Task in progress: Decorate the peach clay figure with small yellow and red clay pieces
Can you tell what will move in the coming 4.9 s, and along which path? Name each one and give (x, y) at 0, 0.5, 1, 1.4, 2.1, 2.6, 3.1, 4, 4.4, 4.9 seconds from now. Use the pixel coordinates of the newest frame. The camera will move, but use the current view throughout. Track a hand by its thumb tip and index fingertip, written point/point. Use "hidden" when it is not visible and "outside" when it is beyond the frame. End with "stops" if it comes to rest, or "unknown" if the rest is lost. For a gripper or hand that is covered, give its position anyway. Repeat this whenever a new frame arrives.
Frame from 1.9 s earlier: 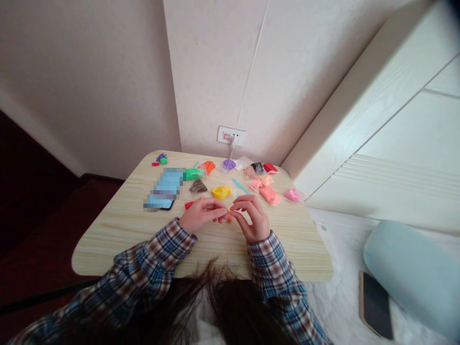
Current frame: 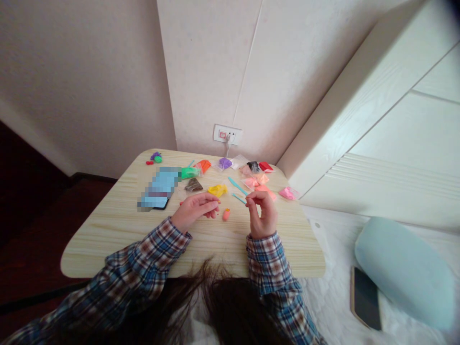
peach clay figure with yellow and red dots: (226, 215) (226, 215) (226, 213) (233, 212) (238, 222) (236, 224) (232, 226) (236, 224) (239, 222) (245, 221)
left hand: (222, 204)/(219, 204) (226, 213)/(221, 202) (227, 215)/(231, 197) (236, 221)/(233, 185) (244, 233)/(241, 187) (241, 229)/(243, 187) (238, 227)/(243, 188) (238, 230)/(242, 183) (240, 230)/(245, 185) (245, 234)/(237, 183)
right hand: (249, 199)/(247, 199) (244, 199)/(244, 201) (245, 199)/(243, 199) (248, 202)/(246, 201) (246, 215)/(243, 214) (240, 218)/(236, 214) (241, 220)/(239, 217) (244, 219)/(239, 212) (244, 218)/(239, 212) (259, 218)/(247, 209)

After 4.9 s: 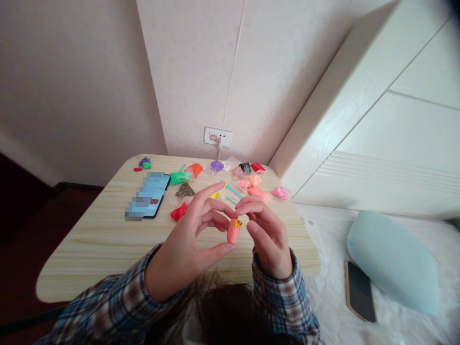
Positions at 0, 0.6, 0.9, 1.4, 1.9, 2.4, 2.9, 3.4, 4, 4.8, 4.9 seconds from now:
peach clay figure with yellow and red dots: (234, 231) (232, 222) (234, 224) (232, 221) (228, 225) (216, 216) (214, 212) (214, 204) (216, 211) (226, 200) (227, 199)
left hand: (237, 242)/(226, 189) (233, 235)/(216, 199) (234, 232)/(223, 206) (223, 218)/(223, 220) (220, 220)/(219, 222) (197, 187)/(195, 188) (179, 181)/(181, 184) (183, 189)/(184, 190) (182, 184)/(184, 186) (190, 190)/(192, 192) (191, 191)/(193, 192)
right hand: (249, 224)/(237, 216) (232, 234)/(232, 211) (231, 233)/(237, 216) (230, 233)/(236, 213) (226, 239)/(229, 218) (216, 220)/(214, 211) (221, 214)/(215, 207) (223, 198)/(217, 197) (217, 213)/(212, 210) (226, 207)/(222, 198) (228, 207)/(224, 196)

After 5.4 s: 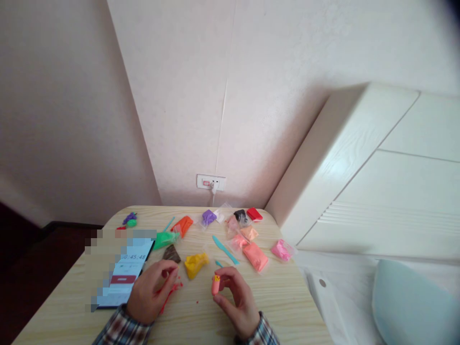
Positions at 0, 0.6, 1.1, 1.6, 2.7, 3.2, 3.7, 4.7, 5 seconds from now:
peach clay figure with yellow and red dots: (216, 285) (219, 224) (191, 188) (197, 187) (196, 193) (195, 196) (199, 196) (191, 202) (192, 204)
left hand: (174, 270)/(177, 270) (181, 226)/(180, 229) (191, 191)/(188, 203) (191, 193)/(189, 204) (196, 201)/(190, 211) (193, 203)/(187, 215) (196, 206)/(189, 211) (191, 212)/(186, 218) (192, 214)/(186, 220)
right hand: (214, 296)/(216, 275) (218, 234)/(218, 217) (192, 197)/(190, 182) (196, 194)/(195, 179) (199, 203)/(190, 199) (198, 204)/(192, 211) (199, 205)/(193, 207) (210, 203)/(201, 204) (209, 205)/(202, 204)

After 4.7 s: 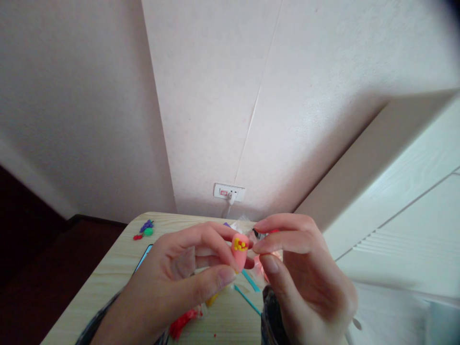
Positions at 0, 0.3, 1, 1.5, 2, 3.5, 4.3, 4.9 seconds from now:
peach clay figure with yellow and red dots: (239, 251) (240, 253) (240, 261) (241, 275) (243, 278) (250, 268) (249, 260) (249, 258)
left hand: (241, 267)/(236, 277) (242, 270)/(237, 281) (243, 278)/(242, 291) (247, 292)/(236, 298) (249, 290)/(238, 297) (250, 284)/(250, 301) (250, 275)/(245, 294) (252, 278)/(243, 300)
right hand: (262, 253)/(253, 255) (260, 255)/(255, 257) (245, 260)/(246, 265) (263, 262)/(246, 269) (269, 275)/(245, 274) (263, 264)/(250, 257) (250, 283)/(253, 249) (263, 286)/(251, 289)

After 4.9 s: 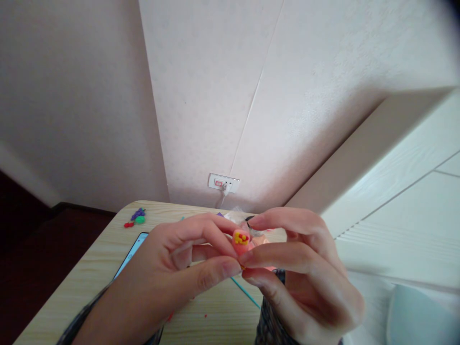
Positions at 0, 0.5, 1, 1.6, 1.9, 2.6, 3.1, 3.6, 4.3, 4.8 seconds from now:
left hand: (244, 260)/(234, 281) (242, 255)/(237, 272) (243, 254)/(237, 270) (242, 255)/(241, 269) (241, 250)/(239, 261) (236, 251)/(237, 267) (236, 250)/(235, 266) (233, 250)/(228, 268) (237, 250)/(235, 266) (236, 252)/(234, 266)
right hand: (255, 267)/(243, 270) (251, 259)/(245, 261) (243, 262)/(239, 258) (261, 243)/(254, 244) (264, 238)/(259, 241) (268, 232)/(264, 235) (275, 238)/(285, 244) (283, 230)/(293, 223) (282, 233)/(288, 222) (279, 233)/(288, 220)

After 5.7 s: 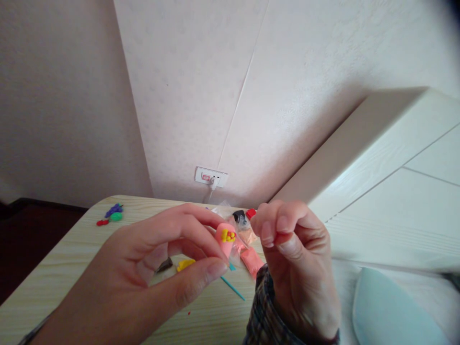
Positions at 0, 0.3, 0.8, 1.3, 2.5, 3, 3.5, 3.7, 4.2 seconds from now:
left hand: (224, 251)/(222, 275) (223, 255)/(224, 279) (227, 257)/(224, 274) (229, 257)/(227, 278) (229, 250)/(228, 270) (231, 251)/(230, 268) (231, 248)/(234, 266) (233, 250)/(237, 269) (232, 250)/(235, 270)
right hand: (275, 236)/(283, 240) (272, 233)/(275, 236) (270, 243)/(273, 241) (251, 237)/(240, 238) (230, 245)/(224, 245) (234, 245)/(230, 232) (261, 248)/(230, 242) (261, 245)/(230, 240) (265, 255)/(224, 241)

